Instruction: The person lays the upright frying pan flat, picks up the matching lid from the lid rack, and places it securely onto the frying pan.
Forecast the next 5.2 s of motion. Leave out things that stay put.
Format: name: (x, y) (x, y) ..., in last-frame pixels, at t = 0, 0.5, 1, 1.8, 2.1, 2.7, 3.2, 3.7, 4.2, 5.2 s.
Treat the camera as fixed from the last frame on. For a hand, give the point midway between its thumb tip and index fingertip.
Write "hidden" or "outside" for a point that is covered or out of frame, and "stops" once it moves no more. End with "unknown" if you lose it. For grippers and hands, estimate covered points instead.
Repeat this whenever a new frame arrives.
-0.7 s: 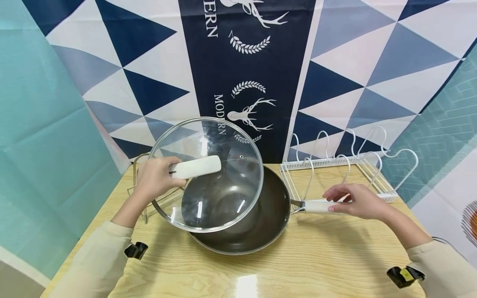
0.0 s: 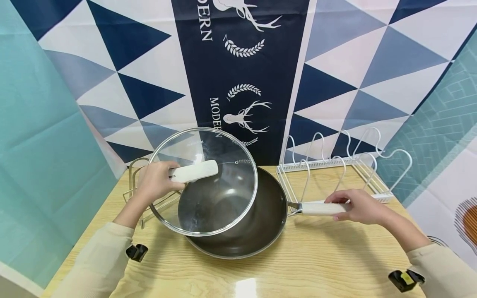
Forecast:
glass lid with white handle: (203, 181) (205, 185) (206, 188) (211, 193) (213, 193) (218, 194) (222, 196) (224, 197) (225, 199) (231, 203)
left hand: (189, 179) (191, 179) (193, 182) (197, 185) (199, 186) (204, 186) (207, 186) (210, 187) (211, 188) (217, 192)

